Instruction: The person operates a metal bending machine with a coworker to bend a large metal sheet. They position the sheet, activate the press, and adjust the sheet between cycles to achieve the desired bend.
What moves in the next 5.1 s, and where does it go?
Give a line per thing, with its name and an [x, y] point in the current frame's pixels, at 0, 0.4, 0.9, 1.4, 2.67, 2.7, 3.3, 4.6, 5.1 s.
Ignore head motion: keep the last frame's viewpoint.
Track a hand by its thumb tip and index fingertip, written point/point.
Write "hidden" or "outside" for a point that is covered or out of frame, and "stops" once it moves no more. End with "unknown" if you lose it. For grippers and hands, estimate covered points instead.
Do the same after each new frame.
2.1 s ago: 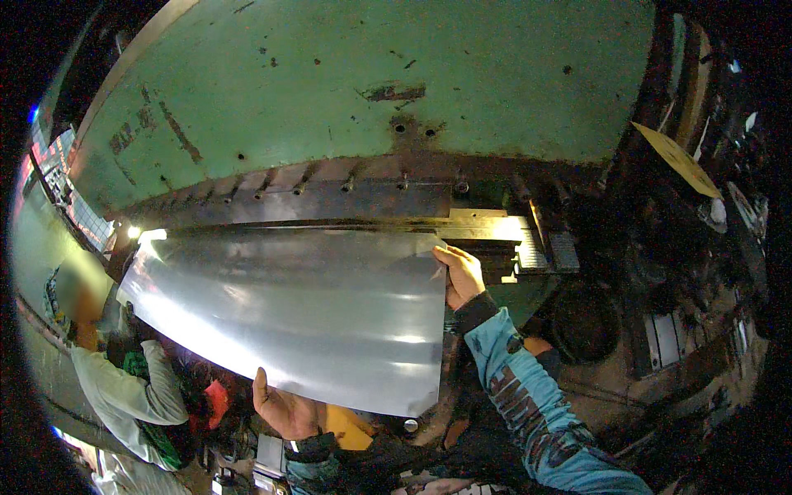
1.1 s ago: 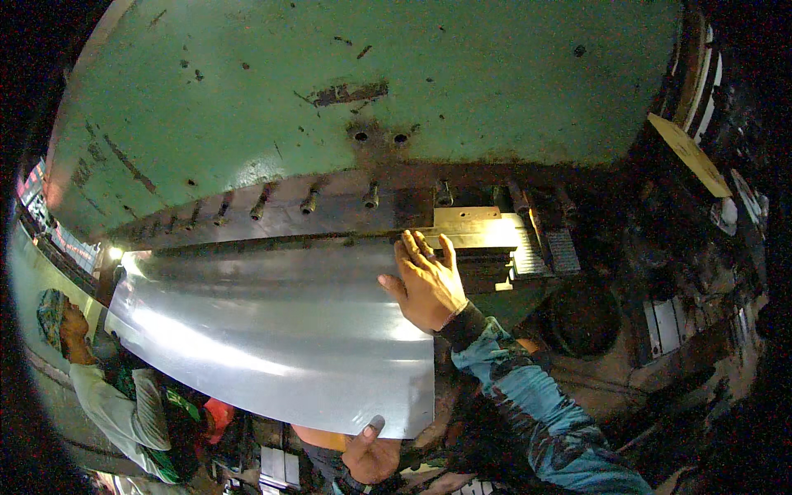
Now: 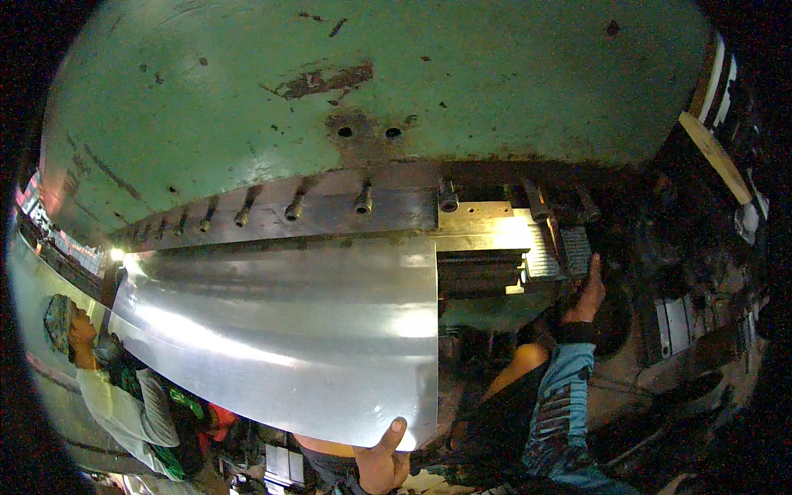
left hand: [398, 427]/[366, 398] [408, 440]/[402, 423] [399, 441]/[403, 423] [405, 437]/[380, 404] [407, 436]/[393, 414] [410, 438]/[400, 417] [396, 423]/[385, 401] [397, 428]/[371, 401] [409, 429]/[386, 404]
right hand: [597, 260]/[582, 270] [590, 259]/[583, 258] [587, 260]/[584, 260] [588, 258]/[580, 267] [590, 259]/[580, 264] [590, 260]/[580, 265] [587, 257]/[578, 260] [590, 257]/[578, 257] [594, 243]/[603, 240]

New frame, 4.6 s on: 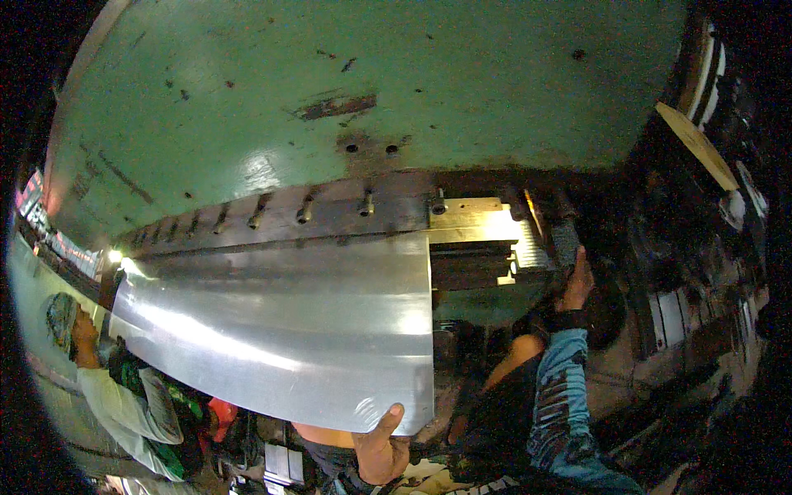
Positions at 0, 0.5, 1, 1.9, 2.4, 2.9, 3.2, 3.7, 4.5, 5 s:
large shiny metal sheet: [275, 330] [283, 332] [279, 336] [278, 335] [277, 336] [281, 333] [278, 337] [285, 335] [291, 333] [283, 336]
smartphone with lit flashlight: [538, 223] [538, 223] [538, 223] [538, 223] [538, 223] [538, 223] [546, 223] [491, 254] [544, 224] [539, 227]
left hand: [396, 418]/[370, 392] [407, 418]/[384, 394] [408, 429]/[389, 395] [406, 426]/[386, 393] [403, 418]/[379, 396] [401, 420]/[382, 393] [406, 433]/[381, 396] [409, 421]/[409, 399] [403, 437]/[395, 398] [411, 430]/[392, 392]
right hand: [579, 251]/[569, 251] [583, 237]/[593, 235] [583, 248]/[576, 257] [580, 250]/[579, 259] [580, 250]/[577, 254] [538, 251]/[560, 220] [538, 254]/[541, 202] [479, 282]/[511, 230] [534, 256]/[544, 209] [524, 257]/[556, 219]

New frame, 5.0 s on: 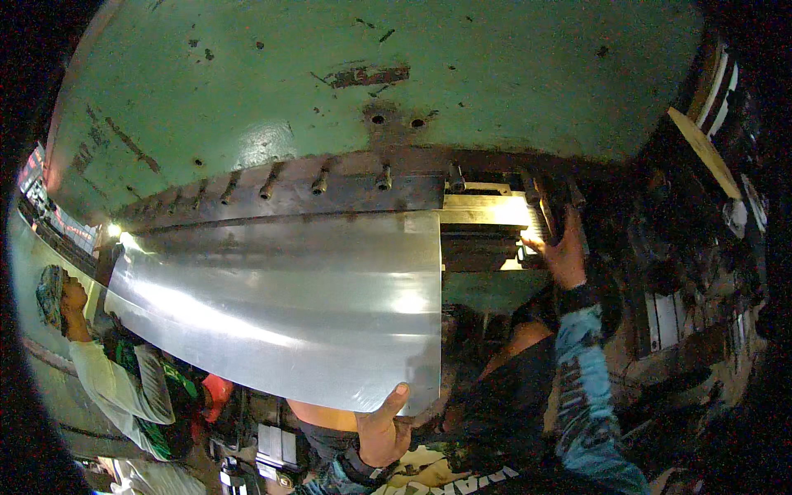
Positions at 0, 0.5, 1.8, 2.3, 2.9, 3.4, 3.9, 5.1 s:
left hand: [404, 412]/[386, 371] [407, 414]/[390, 371] [407, 388]/[381, 366] [403, 407]/[407, 385] [405, 399]/[391, 366] [397, 417]/[406, 383] [403, 396]/[383, 364] [407, 402]/[403, 379]
right hand: [528, 240]/[563, 205] [530, 244]/[575, 234] [534, 247]/[581, 217] [572, 248]/[592, 246] [581, 247]/[596, 249] [584, 227]/[596, 223] [584, 235]/[583, 236] [583, 238]/[581, 244]

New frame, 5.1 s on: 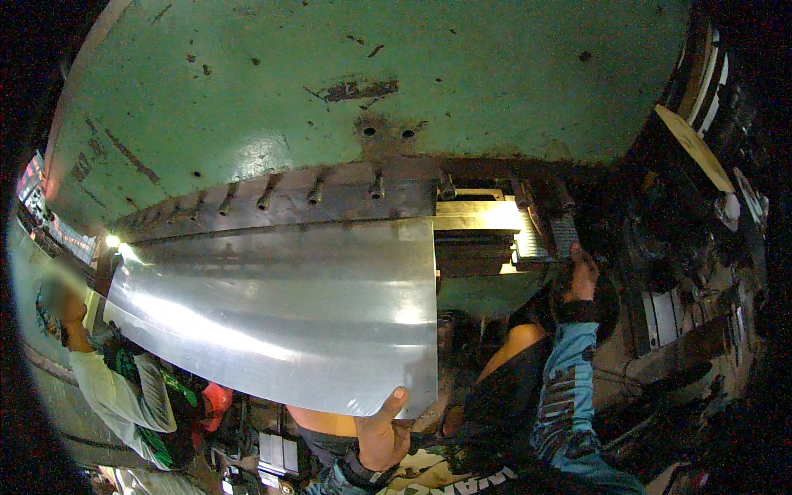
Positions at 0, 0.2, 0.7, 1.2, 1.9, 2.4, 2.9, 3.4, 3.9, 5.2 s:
smartphone with lit flashlight: [541, 220] [541, 220] [539, 217] [476, 237] [535, 215] [537, 221] stops
left hand: [406, 408]/[402, 385] [400, 413]/[385, 378] [409, 402]/[391, 385] [399, 394]/[401, 380] [398, 418]/[378, 377] [405, 397]/[377, 371] [408, 398]/[383, 378] [402, 395]/[375, 374] [402, 395]/[381, 378] [400, 412]/[378, 372]
right hand: [575, 244]/[575, 250] [574, 243]/[591, 243] [527, 243]/[532, 199] [475, 265]/[497, 210] [525, 250]/[542, 208] [533, 246]/[585, 228] [536, 255]/[555, 249] [538, 254]/[555, 257] [546, 252]/[573, 247] [533, 248]/[554, 203]

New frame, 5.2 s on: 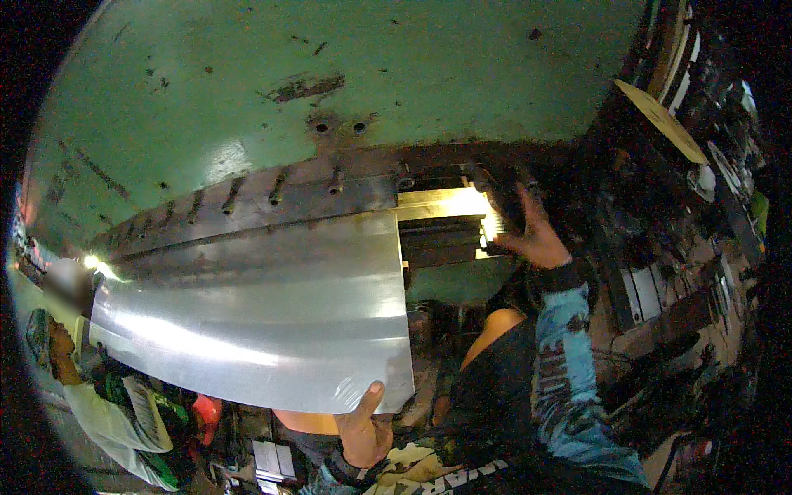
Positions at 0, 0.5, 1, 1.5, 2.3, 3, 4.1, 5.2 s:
smartphone with lit flashlight: [504, 209] [460, 227] [444, 224] [448, 224] [508, 205] [457, 233] [502, 197] [509, 199]
left hand: [382, 406]/[356, 367] [389, 401]/[379, 384] [392, 397]/[375, 372] [378, 406]/[384, 385] [372, 390]/[359, 375] [359, 374]/[340, 331] [316, 445]/[298, 427] [347, 392]/[336, 377]
right hand: [503, 231]/[521, 186] [461, 251]/[466, 192] [445, 251]/[453, 190] [439, 255]/[454, 192] [488, 240]/[502, 182] [453, 275]/[469, 200] [494, 229]/[499, 187] [535, 233]/[577, 232]

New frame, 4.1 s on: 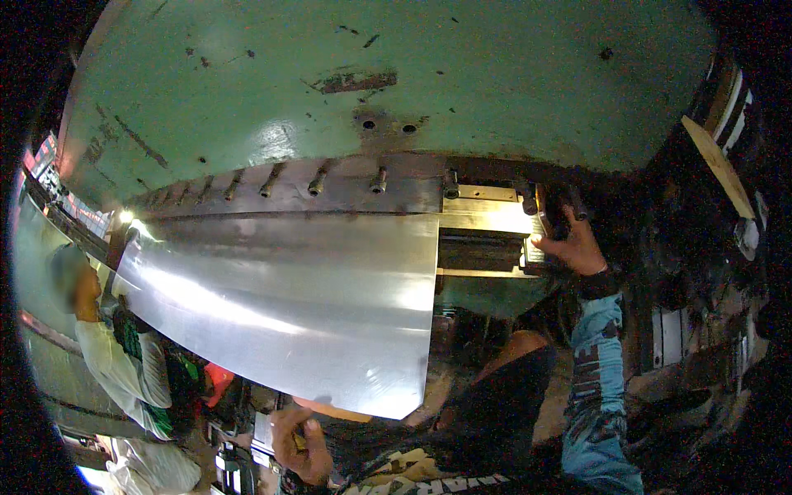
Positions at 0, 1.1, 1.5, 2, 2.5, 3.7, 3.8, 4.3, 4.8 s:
left hand: [317, 427]/[303, 406] [358, 381]/[351, 364] [359, 383]/[352, 366] [362, 381]/[350, 361] stops
right hand: [534, 245]/[547, 203] [574, 256]/[616, 262] [543, 252]/[591, 259] [544, 252]/[598, 261] [543, 251]/[595, 261] [557, 265]/[609, 266] [558, 264]/[609, 263] [585, 264]/[600, 266] [580, 263]/[586, 255]

